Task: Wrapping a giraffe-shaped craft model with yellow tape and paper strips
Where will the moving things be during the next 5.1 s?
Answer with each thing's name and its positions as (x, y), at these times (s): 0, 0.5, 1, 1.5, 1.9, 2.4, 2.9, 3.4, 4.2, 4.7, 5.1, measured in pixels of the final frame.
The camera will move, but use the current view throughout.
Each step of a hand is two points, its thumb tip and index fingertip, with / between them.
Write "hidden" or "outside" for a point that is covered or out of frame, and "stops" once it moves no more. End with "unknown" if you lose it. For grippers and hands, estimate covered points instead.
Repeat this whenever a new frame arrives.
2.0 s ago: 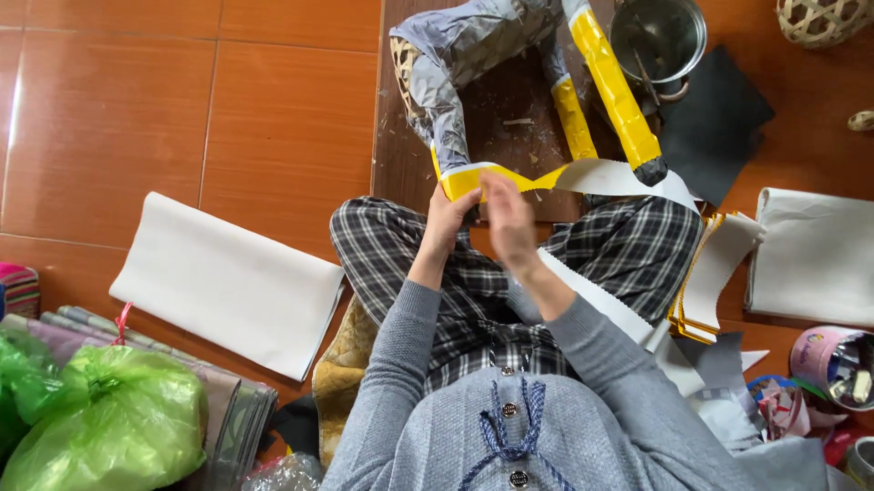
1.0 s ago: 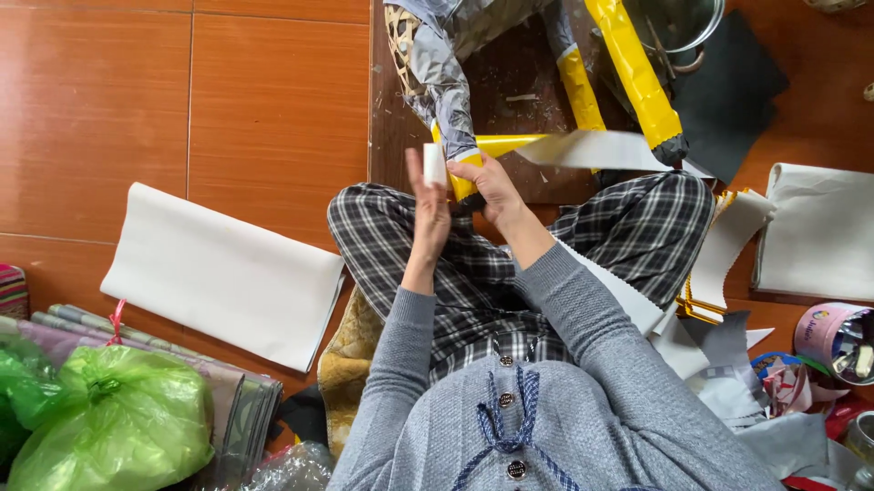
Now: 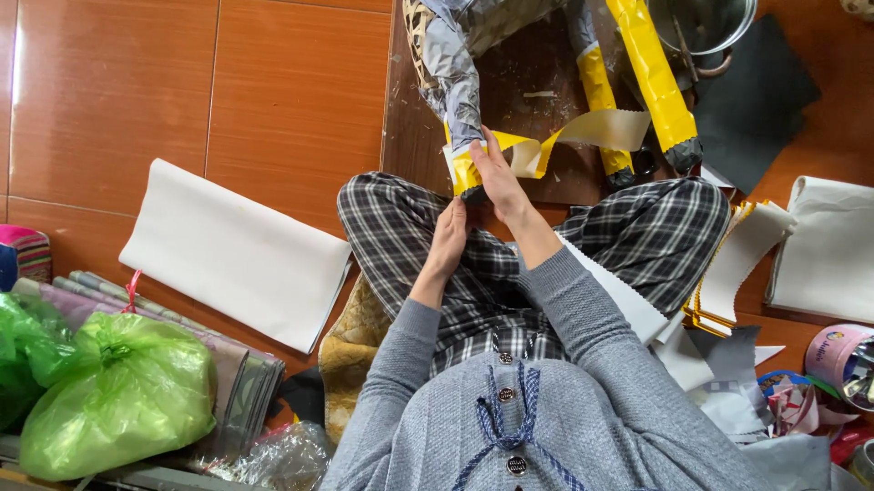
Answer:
yellow paper strip with white backing: (526, 153) (528, 153) (505, 118) (503, 113) (483, 113) (495, 108) stops
crumpled black paper piece: (474, 196) (474, 196) (475, 191) (471, 179) (469, 172) (462, 178) (463, 177) (464, 174) (468, 171) stops
paper-covered woven giraffe model: (498, 14) (500, 17) (496, 16) (491, 14) (490, 21) (491, 24) (493, 20) (490, 23) (494, 25) (492, 27) (491, 32)
left hand: (457, 197)/(477, 193) (462, 193)/(462, 192) (454, 194)/(451, 178) (446, 175)/(446, 164) (434, 148)/(415, 133) (469, 204)/(472, 202) (443, 190)/(444, 178) (450, 164)/(444, 159) (460, 209)/(454, 196) (455, 184)/(436, 168) (461, 149)/(471, 145)
right hand: (472, 140)/(480, 124) (488, 135)/(479, 130) (513, 148)/(509, 124) (470, 160)/(453, 136) (467, 155)/(503, 138) (472, 147)/(502, 117) (479, 145)/(497, 120) (457, 161)/(491, 124) (453, 172)/(464, 153) (452, 171)/(464, 154) (456, 158)/(465, 157)

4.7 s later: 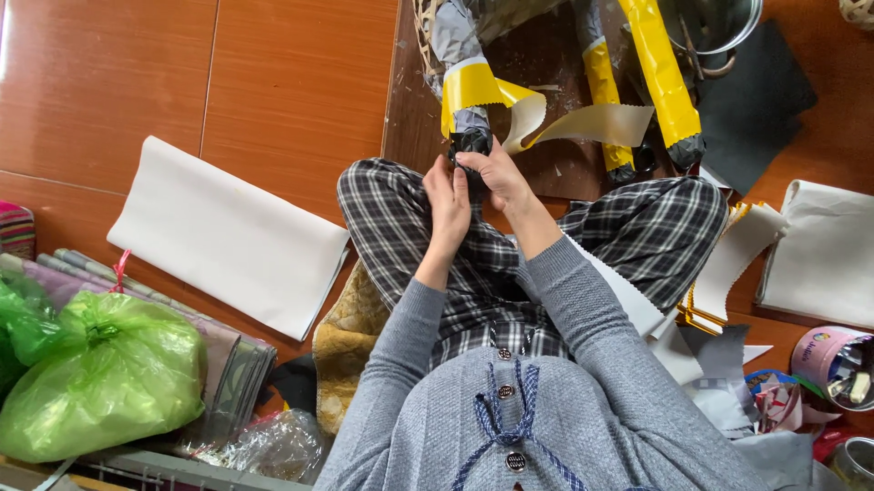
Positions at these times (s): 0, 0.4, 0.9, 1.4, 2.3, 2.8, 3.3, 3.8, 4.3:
yellow paper strip with white backing: (501, 93) (501, 93) (501, 93) (501, 93) (504, 138) (498, 143) (494, 149) (489, 136) (489, 136)
crumpled black paper piece: (470, 153) (474, 150) (480, 165) (482, 164) (480, 180) stops
left hand: (458, 170)/(439, 153) (467, 133)/(476, 131) (466, 132)/(468, 124) (478, 120)/(468, 116) (466, 128)/(457, 125) (430, 135)/(437, 135) (363, 146)/(421, 149) (430, 153)/(432, 152) (436, 147)/(437, 146)
right hand: (454, 157)/(468, 141) (459, 143)/(468, 143) (457, 117)/(461, 148) (492, 85)/(478, 104) (516, 128)/(521, 135) (520, 136)/(525, 133) (532, 131)/(527, 135) (516, 138)/(507, 149) (505, 128)/(512, 138)

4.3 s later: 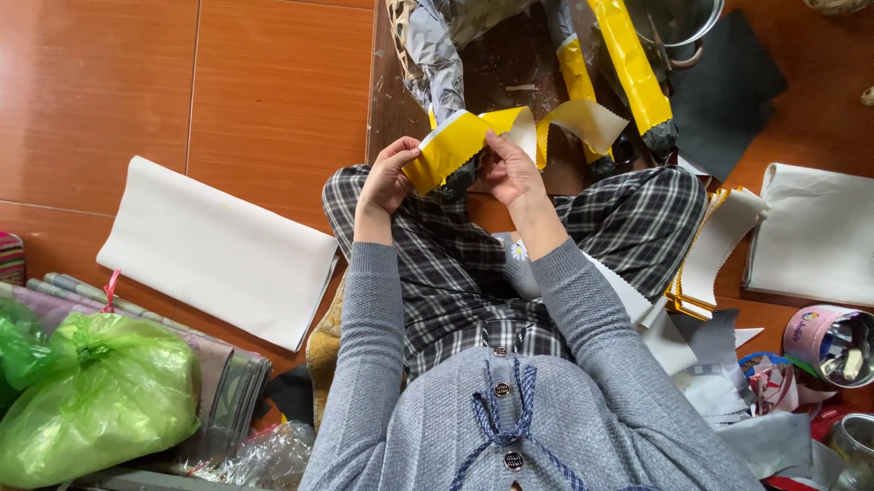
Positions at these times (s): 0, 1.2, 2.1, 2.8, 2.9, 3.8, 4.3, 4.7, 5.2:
yellow paper strip with white backing: (471, 136) (508, 141) (497, 142) (498, 130) (498, 134) (511, 136) (525, 143) (453, 150) (430, 142)
left hand: (420, 149)/(421, 148) (450, 132)/(466, 146) (476, 143)/(467, 150) (480, 143)/(468, 148) (480, 146)/(468, 150) (460, 143)/(465, 143) (451, 138)/(478, 147) (426, 165)/(386, 139) (396, 150)/(396, 159)
right hand: (486, 127)/(494, 137) (501, 147)/(508, 140) (471, 160)/(473, 157) (469, 155)/(470, 148) (469, 157)/(470, 148) (449, 144)/(473, 113) (444, 148)/(452, 139) (443, 137)/(450, 131) (440, 132)/(448, 134)

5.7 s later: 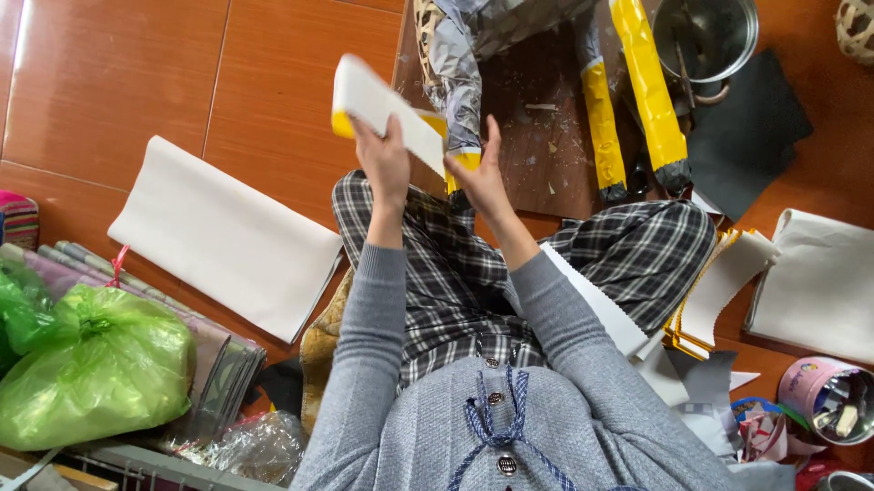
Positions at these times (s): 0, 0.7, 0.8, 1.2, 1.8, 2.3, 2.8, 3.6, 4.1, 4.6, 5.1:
yellow paper strip with white backing: (389, 116) (534, 126) (531, 132) (520, 143) (520, 143) (518, 145) (526, 148) (383, 94) (533, 120) (498, 132) (378, 77)
paper-covered woven giraffe model: (505, 19) (503, 30) (510, 26) (514, 27) (520, 21) (511, 23) (510, 25) outside (471, 4) outside (464, 6)
left hand: (391, 117)/(353, 94) (499, 141)/(468, 130) (495, 143)/(464, 130) (503, 136)/(475, 128) (505, 137)/(478, 134) (495, 143)/(468, 136) (491, 172)/(468, 140) (370, 66)/(312, 46) (470, 135)/(425, 114) (486, 158)/(451, 125) (392, 80)/(357, 54)
right hand: (443, 155)/(493, 114) (489, 126)/(492, 132) (503, 120)/(500, 131) (516, 140)/(494, 143) (460, 193)/(462, 206) (464, 205)/(473, 211) (439, 121)/(471, 145) (437, 142)/(482, 104) (485, 119)/(488, 138) (438, 115)/(451, 139) (454, 115)/(482, 82)

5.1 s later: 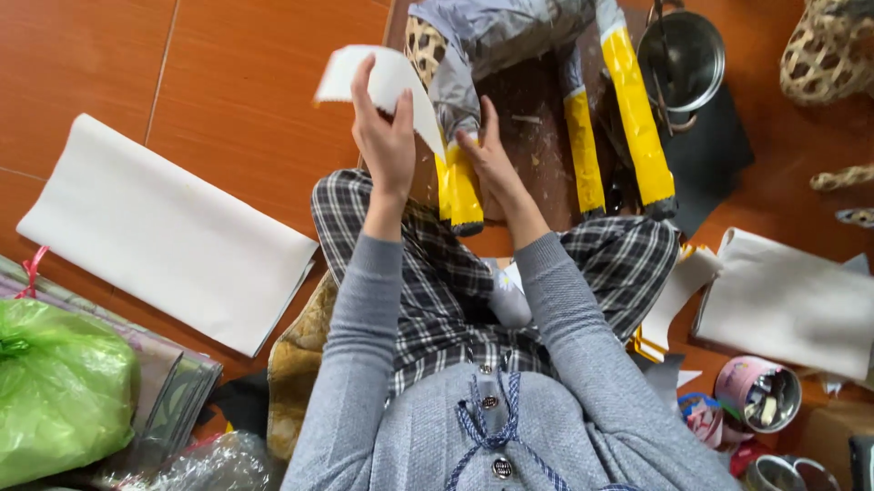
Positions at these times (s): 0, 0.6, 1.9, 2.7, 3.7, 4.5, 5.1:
yellow paper strip with white backing: (389, 85) (450, 166) (467, 98) (490, 197) (433, 127) (446, 154) (446, 154)
crumpled black paper piece: (468, 229) (468, 229) (468, 229) (468, 229) (483, 212) (467, 244) (522, 274)
paper-covered woven giraffe model: (503, 27) (556, 96) stops
left hand: (404, 89)/(370, 59) (385, 186)/(381, 173) (397, 201)/(400, 196) (430, 223)/(424, 205) (401, 139)/(401, 137) (455, 255)/(448, 235) (510, 285)/(499, 249)
right hand: (460, 129)/(482, 95) (507, 198)/(465, 208) (416, 187)/(406, 163) (549, 198)/(523, 181) (496, 222)/(509, 201) (482, 270)/(485, 252) (529, 278)/(541, 276)

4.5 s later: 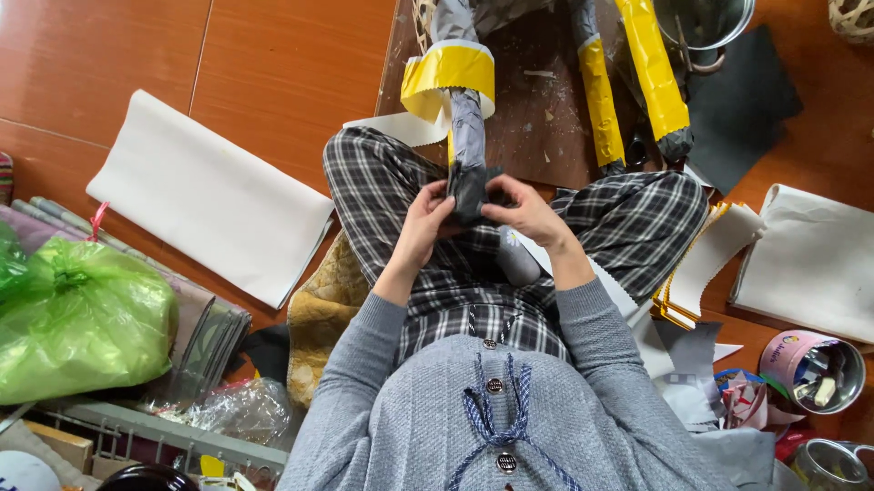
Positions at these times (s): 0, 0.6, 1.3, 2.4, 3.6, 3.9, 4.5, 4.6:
crumpled black paper piece: (470, 194) (526, 222) (509, 208) (547, 183) (498, 151) stops
left hand: (454, 199)/(450, 183) (507, 226)/(500, 194) (465, 224)/(457, 193) (457, 235)/(448, 206) (492, 230)/(494, 226) (506, 227)/(505, 225) (506, 209)/(504, 209) (525, 207)/(524, 208)
right hand: (477, 210)/(482, 193) (529, 220)/(540, 217) (544, 203)/(548, 174) (576, 179)/(580, 151) (603, 196)/(606, 172) (696, 243)/(704, 235) (765, 294)/(752, 320) (761, 291)/(758, 319)

